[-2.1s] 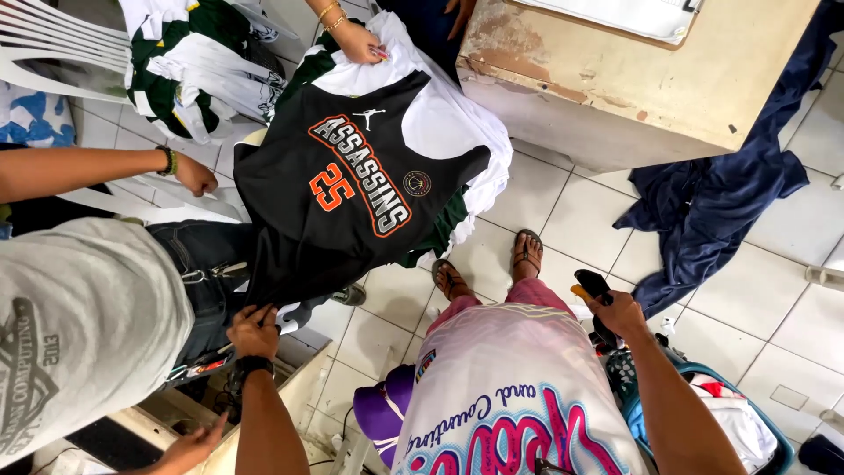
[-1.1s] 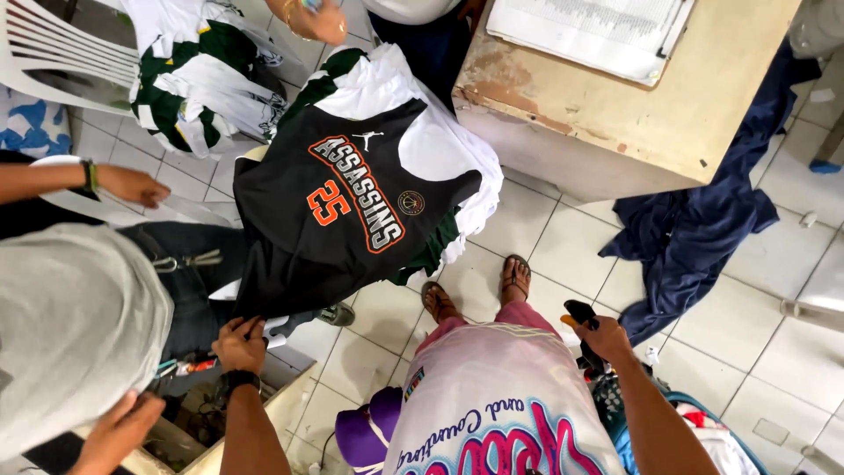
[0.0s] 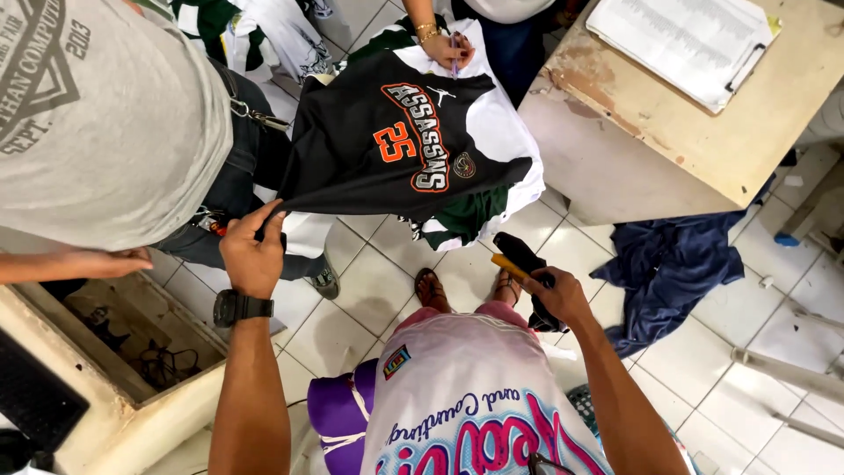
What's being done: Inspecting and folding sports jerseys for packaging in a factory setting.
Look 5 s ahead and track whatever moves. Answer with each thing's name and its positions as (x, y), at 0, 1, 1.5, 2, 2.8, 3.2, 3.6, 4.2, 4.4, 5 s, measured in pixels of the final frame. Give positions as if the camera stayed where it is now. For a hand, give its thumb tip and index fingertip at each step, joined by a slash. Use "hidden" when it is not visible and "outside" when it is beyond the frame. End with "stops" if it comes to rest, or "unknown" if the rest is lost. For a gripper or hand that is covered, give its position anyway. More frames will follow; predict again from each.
black Assassins 25 jersey: (385, 145) (381, 143) (379, 148) (386, 158) (365, 184) (364, 182) (348, 184) (316, 186) (314, 188) (319, 178)
black Snipers jersey with basketball logo and lightning: (527, 270) (500, 295) (395, 291) (426, 305) (434, 315) (430, 318) (417, 318) (376, 315) (373, 319) (379, 281)
left hand: (278, 212)/(279, 202) (300, 216)/(298, 209) (372, 269)/(368, 250) (384, 257)/(385, 254) (284, 244)/(275, 239) (269, 247)/(259, 248) (220, 234)/(204, 233) (150, 184)/(134, 168) (150, 184)/(134, 169) (162, 199)/(145, 179)
right hand: (522, 282)/(531, 275) (474, 283)/(484, 278) (378, 233)/(368, 251) (398, 261)/(407, 261) (409, 275)/(424, 274) (402, 279)/(415, 281) (376, 294)/(393, 293) (332, 284)/(362, 292) (328, 292)/(349, 306) (373, 246)/(395, 249)

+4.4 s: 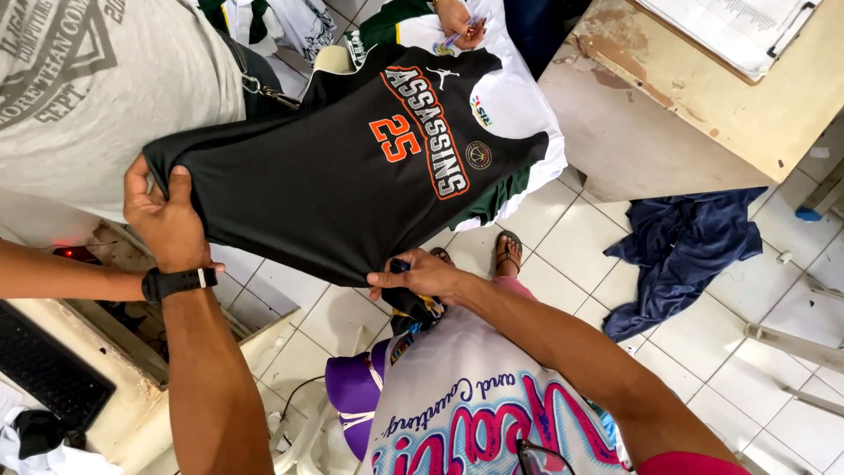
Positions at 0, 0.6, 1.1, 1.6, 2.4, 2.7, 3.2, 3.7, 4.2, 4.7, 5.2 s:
black Assassins 25 jersey: (346, 169) (350, 159) (349, 163) (345, 170) (343, 171) (343, 173) (343, 171) (283, 181) (251, 179) (195, 188) (85, 251)
black Snipers jersey with basketball logo and lightning: (411, 303) (412, 264) (446, 273) (458, 263) (480, 283) (500, 287) (501, 289) (510, 260) (524, 271) (575, 262) (541, 256)
left hand: (176, 167)/(160, 152) (191, 183)/(172, 162) (167, 203)/(152, 186) (177, 210)/(154, 185) (180, 220)/(154, 192) (174, 218)/(150, 191) (175, 214)/(149, 187) (84, 217)/(30, 185) (44, 150)/(4, 103) outside outside
right hand: (365, 277)/(386, 291) (405, 229)/(428, 231) (432, 257)/(434, 260) (446, 226)/(453, 233) (463, 255)/(464, 256) (486, 257)/(483, 259) (487, 257)/(489, 264) (516, 253)/(515, 254) (547, 247)/(574, 255) (584, 243)/(586, 252) (566, 232)/(564, 223)

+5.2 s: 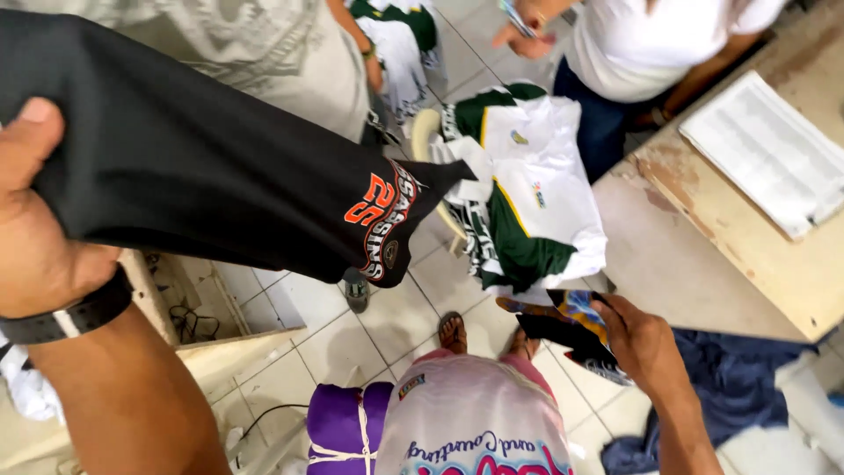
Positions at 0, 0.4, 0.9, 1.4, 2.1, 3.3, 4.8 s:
black Assassins 25 jersey: (244, 178) (231, 237) (504, 351) (520, 428) (482, 439) (368, 370) (388, 343)
black Snipers jersey with basketball logo and lightning: (570, 327) (569, 327) (571, 387) (619, 365) (630, 370) (473, 260) (508, 203)
left hand: (46, 107)/(31, 78) (93, 202)/(51, 143) (550, 419)/(541, 347) (521, 361)/(522, 350) (495, 343)/(504, 318) (223, 262)/(229, 310) (354, 309)/(354, 295)
right hand: (599, 310)/(598, 304) (590, 294)/(582, 298) (579, 404)/(558, 401) (733, 364)/(710, 340) (765, 331)/(749, 321) (714, 222)/(700, 194) (693, 262)/(692, 248)

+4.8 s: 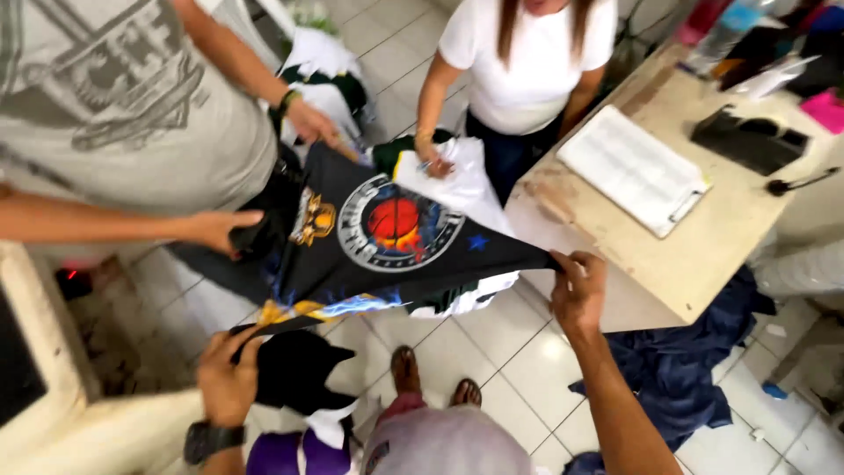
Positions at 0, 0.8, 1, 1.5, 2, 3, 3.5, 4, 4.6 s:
black Assassins 25 jersey: (293, 369) (317, 372) (318, 372) (319, 367) (312, 355) (297, 330) (285, 322) (284, 324) (271, 328)
black Snipers jersey with basketball logo and lightning: (392, 227) (381, 254) (370, 255) (366, 253) (358, 239) (361, 250) (356, 249) stops
left hand: (257, 339)/(257, 325) (284, 347)/(284, 338) (269, 349)/(268, 342) (271, 343)/(268, 334) (245, 300)/(241, 290) (248, 302)/(243, 295) (234, 300)/(230, 293) (230, 303)/(225, 296) (225, 309)/(221, 302)
right hand: (562, 265)/(556, 252) (507, 309)/(497, 299) (496, 316)/(486, 306) (503, 380)/(502, 371) outside/(549, 467) (552, 438)/(552, 440) (548, 441)/(549, 444) (546, 438)/(548, 439) (511, 403)/(513, 398)

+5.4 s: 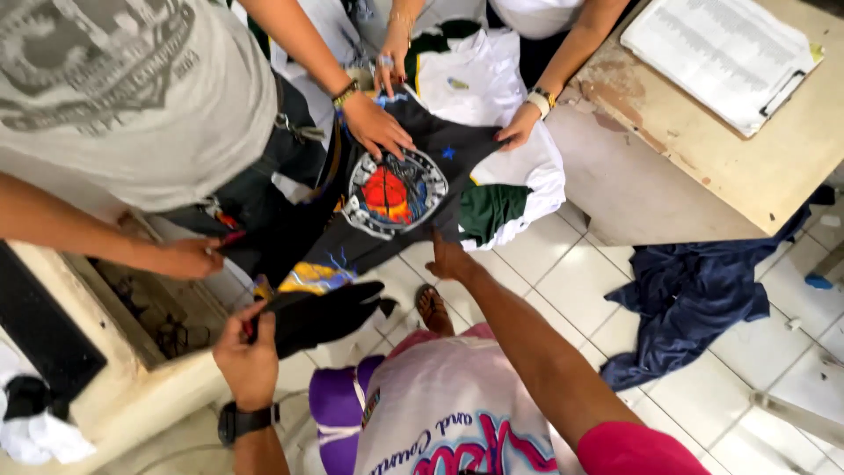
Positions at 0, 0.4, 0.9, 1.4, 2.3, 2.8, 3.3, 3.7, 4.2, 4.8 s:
black Assassins 25 jersey: (316, 317) (319, 317) (311, 324) (322, 330) (336, 331) (341, 339) (335, 333) (335, 332) (331, 324) (330, 331)
left hand: (265, 315)/(261, 304) (266, 317)/(265, 307) (255, 322)/(253, 315) (274, 322)/(274, 313) (284, 317)/(281, 309) (285, 315)/(287, 311) (278, 314)/(274, 304) (299, 323)/(296, 311) (285, 330)/(283, 319) (284, 334)/(280, 321)
right hand: (425, 267)/(436, 225) (432, 236)/(443, 240) (449, 235)/(451, 231) (492, 252)/(504, 249) (558, 405)/(559, 399) (613, 436)/(614, 430) (511, 343)/(510, 332) (445, 298)/(444, 287) (455, 237)/(474, 219) (490, 226)/(489, 225)

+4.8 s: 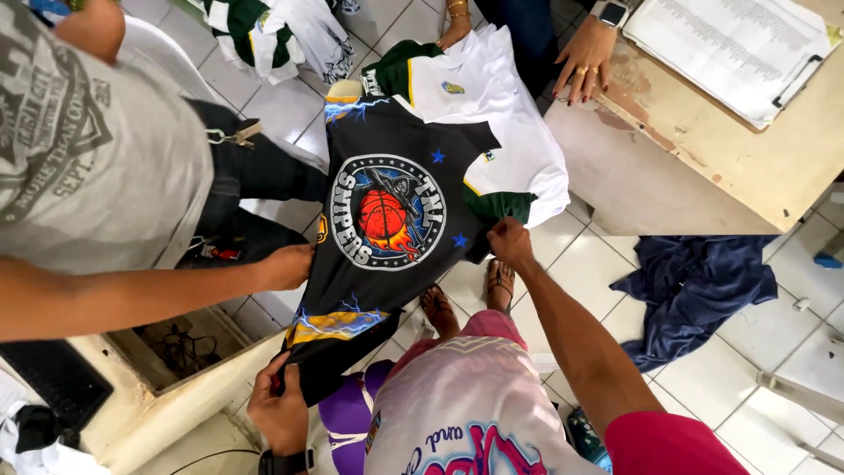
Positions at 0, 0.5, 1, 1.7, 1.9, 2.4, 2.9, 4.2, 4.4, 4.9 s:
right hand: (494, 236)/(492, 233) (433, 212)/(433, 185) (417, 214)/(431, 171) (418, 212)/(424, 176) (420, 212)/(422, 176) (421, 204)/(421, 177) (422, 180)/(434, 164) (455, 302)/(460, 288) (456, 304)/(462, 291) (444, 256)/(439, 260)

